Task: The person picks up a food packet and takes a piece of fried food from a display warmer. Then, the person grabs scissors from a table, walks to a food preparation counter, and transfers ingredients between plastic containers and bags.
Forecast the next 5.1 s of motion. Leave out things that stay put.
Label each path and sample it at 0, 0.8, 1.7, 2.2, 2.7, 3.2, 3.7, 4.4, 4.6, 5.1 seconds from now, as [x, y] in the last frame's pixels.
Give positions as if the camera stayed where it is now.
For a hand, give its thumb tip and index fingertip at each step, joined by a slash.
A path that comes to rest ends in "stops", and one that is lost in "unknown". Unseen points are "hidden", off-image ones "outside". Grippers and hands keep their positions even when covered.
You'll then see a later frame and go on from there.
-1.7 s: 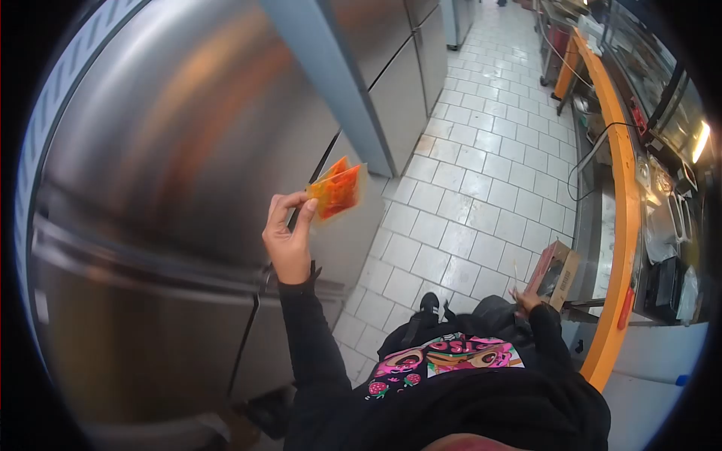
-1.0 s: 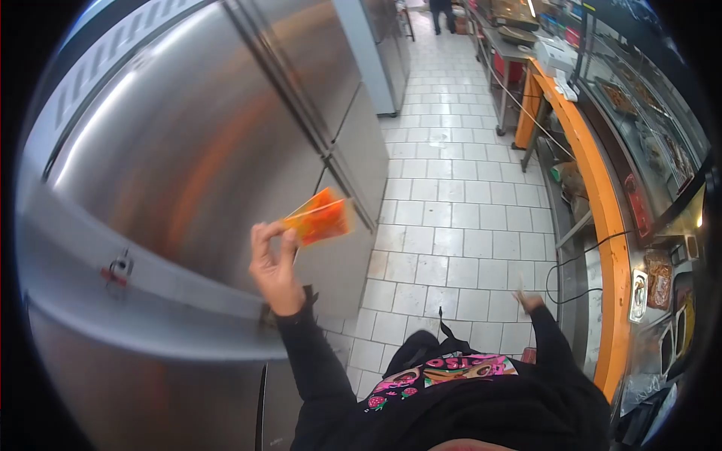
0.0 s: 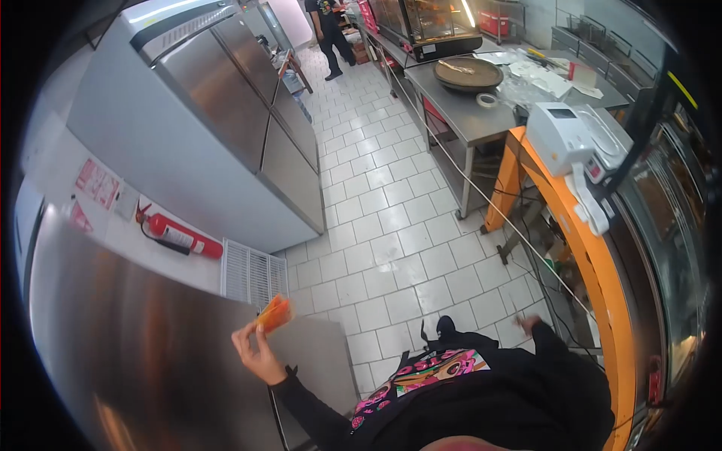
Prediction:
orange sauce packets: [274, 313] [297, 88] [284, 59] [285, 44] [276, 50] [282, 34] [283, 32] [273, 35] stops
metal scissors: [519, 317] [391, 113] [318, 56] [320, 41] [291, 42] [302, 34] [294, 31] [287, 33] [284, 37] [276, 39]
left hand: [258, 327]/[256, 327] [289, 90]/[288, 91] [280, 60]/[279, 61] [281, 45]/[281, 45] [274, 51]/[273, 51] [280, 36]/[280, 36] [281, 34]/[280, 34] [272, 36]/[272, 37] stops
right hand: [523, 337]/[512, 319] [390, 116]/[392, 120] [320, 56]/[322, 56] [320, 42]/[323, 41] [294, 40]/[294, 40] [302, 35]/[304, 34] [297, 30]/[297, 29] [288, 32]/[288, 32] [286, 35]/[286, 36] [279, 37]/[277, 38]

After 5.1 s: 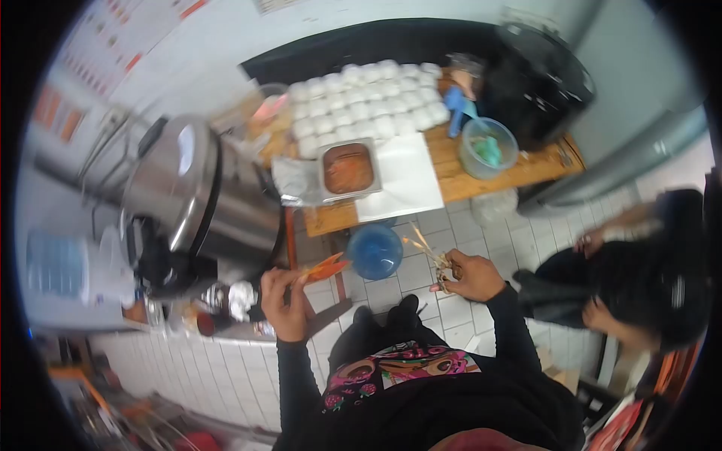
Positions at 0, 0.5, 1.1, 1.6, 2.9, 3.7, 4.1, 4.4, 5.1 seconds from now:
orange sauce packets: [327, 268] [310, 262] [276, 230] [304, 245] [294, 242] [322, 235] [375, 249] [395, 254] [432, 180]
metal scissors: [433, 258] [416, 227] [338, 67] [299, 79] [335, 23] [478, 85] [451, 143] [438, 128] [561, 172]
clear plastic tub with orange rice residue: [269, 107] [269, 107] [269, 107] [266, 109] [302, 59] [432, 145] [443, 182] [431, 171] [427, 166]
left hand: [301, 278]/[299, 275] [294, 276]/[291, 272] [264, 244]/[261, 239] [298, 261]/[296, 264] [283, 261]/[280, 260] [305, 247]/[303, 245] [365, 267]/[362, 265] [388, 270]/[386, 269] [420, 191]/[420, 186]
right hand: [442, 285]/[452, 264] [420, 254]/[423, 237] [328, 88]/[328, 87] [287, 95]/[289, 95] [335, 40]/[334, 37] [477, 120]/[470, 107] [466, 160]/[456, 148] [444, 140]/[440, 134] [557, 182]/[562, 183]

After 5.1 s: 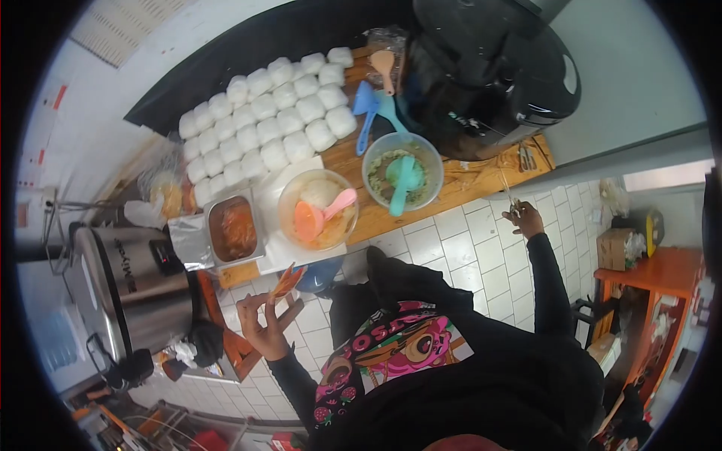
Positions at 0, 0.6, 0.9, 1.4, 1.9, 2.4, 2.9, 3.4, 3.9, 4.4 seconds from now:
orange sauce packets: [287, 282] [291, 300] [294, 304] [280, 307] [241, 369] [198, 374] [206, 377] [207, 382] [205, 381] [176, 331]
metal scissors: [511, 197] [524, 156] [509, 162] stops
clear plastic bag of food scraps: [168, 192] [168, 192] [168, 192] [168, 192] [168, 192] [168, 192] [169, 191] [134, 208] [100, 198] [236, 140]
left hand: [270, 302]/[268, 299] [278, 319]/[275, 315] [282, 321]/[279, 319] [274, 322]/[270, 321] [241, 383]/[240, 381] [192, 378]/[193, 375] [193, 372]/[193, 366] [184, 372]/[191, 368] [183, 361]/[186, 358] [154, 295]/[157, 288]
right hand: [504, 211]/[513, 208] [506, 165]/[518, 165] [499, 198]/[501, 195] [408, 256]/[398, 251] [191, 218]/[195, 219] [166, 162]/[174, 163] [167, 163]/[176, 157] [119, 171]/[124, 167] [82, 140]/[89, 131] [287, 88]/[292, 90]

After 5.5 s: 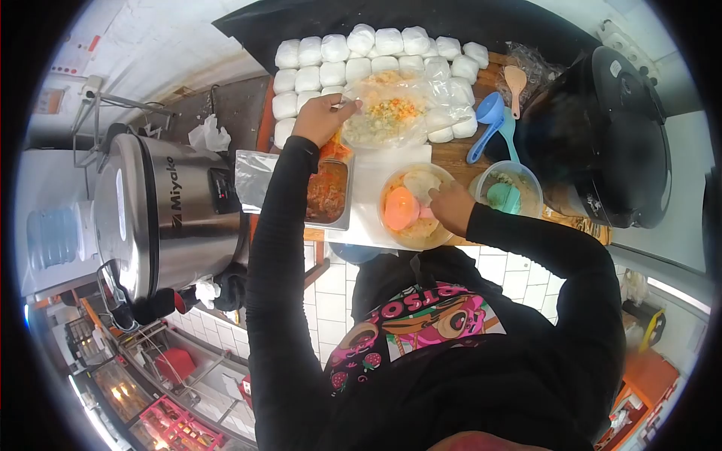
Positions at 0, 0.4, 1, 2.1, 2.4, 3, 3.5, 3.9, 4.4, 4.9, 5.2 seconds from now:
orange sauce packets: [334, 145] [325, 153] [328, 148] [306, 172] [307, 179] [310, 164] [302, 158] [305, 166] [306, 171] hidden hidden
clear plastic tub with orange rice residue: [419, 205] [419, 205] [419, 205] [428, 166] [399, 142] [385, 110] [380, 99] [366, 95] [365, 102] [371, 99] [373, 104]
pink plastic scoop: [408, 210] [468, 153] [464, 169] [462, 160] stops
clear plastic bag of food scraps: [397, 110] [381, 113] [389, 109] [359, 113] [355, 107] [333, 84] [318, 87] [312, 98] [310, 101] [320, 89] [355, 80]
left hand: [361, 105]/[352, 113] [342, 105]/[335, 111] [341, 95]/[338, 101] [333, 121]/[339, 107] [334, 131]/[337, 107] [335, 118]/[340, 95] [325, 112]/[322, 88] [319, 115]/[311, 92] [317, 124]/[307, 101] [366, 127]/[325, 95] [365, 133]/[326, 100]
right hand: [444, 213]/[443, 207] [516, 180]/[516, 163] [496, 163]/[502, 148] [478, 193]/[482, 168] [405, 131]/[406, 114] [365, 87]/[382, 79] [341, 75]/[361, 71] [328, 68]/[345, 68] [320, 84]/[333, 76] [333, 52]/[342, 55] [397, 61]/[401, 62]

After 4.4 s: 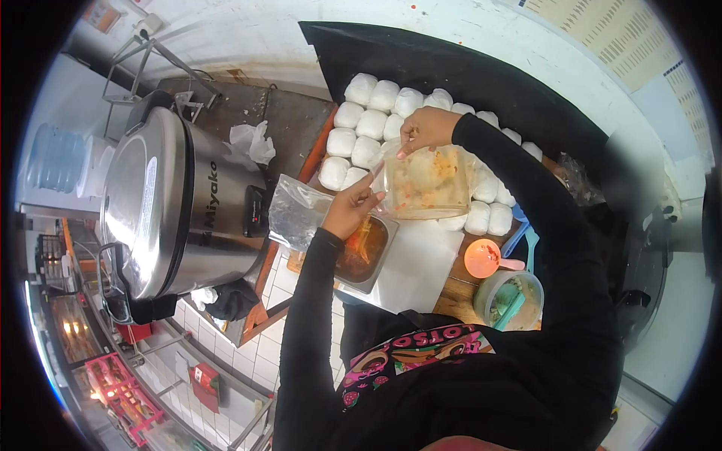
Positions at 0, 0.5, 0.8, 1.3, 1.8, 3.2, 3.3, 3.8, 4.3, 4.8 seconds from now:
orange sauce packets: [359, 239] hidden hidden hidden hidden [390, 246] [381, 246] [363, 210] [377, 184] [378, 185]
clear plastic tub with orange rice residue: [428, 182] [439, 183] [439, 187] [440, 185] [438, 188] [456, 186] [453, 184] [456, 164] [453, 156] [467, 147]
clear plastic bag of food scraps: [386, 171] [402, 167] [424, 153] [447, 154] [456, 163] [424, 175] [420, 169] [413, 161] [421, 177] [433, 182]
left hand: [385, 198]/[380, 166] [432, 224]/[404, 174] [427, 227]/[402, 178] [429, 226]/[399, 178] [416, 225]/[399, 175] [417, 209]/[422, 174] [410, 209]/[413, 173] [396, 165]/[401, 134] [402, 144]/[402, 118] [406, 147]/[406, 150]
right hand: [401, 158]/[414, 152] [430, 135]/[432, 137] [469, 151]/[470, 149] [477, 154]/[478, 153] [498, 175]/[503, 172] [472, 153]/[473, 162] [470, 149]/[472, 159] [471, 104]/[474, 121] [479, 121]/[478, 129] [500, 139]/[494, 137]

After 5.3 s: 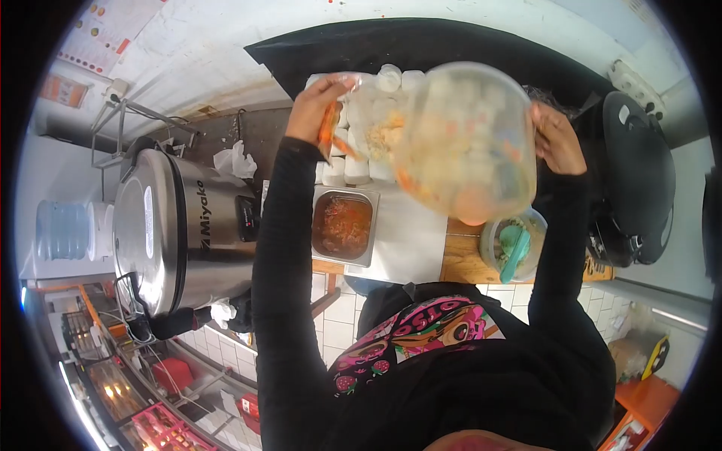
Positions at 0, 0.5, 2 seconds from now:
orange sauce packets: [333, 132] [265, 24] [281, 204]
clear plastic tub with orange rice residue: [467, 143] [427, 261] [420, 244]
clear plastic bag of food scraps: [382, 126] [343, 77] [259, 135]
left hand: [348, 80]/[353, 80] [268, 16]/outside [261, 173]/[254, 171]
right hand: [537, 109]/[523, 120] [441, 256]/[446, 250] [382, 193]/[381, 184]

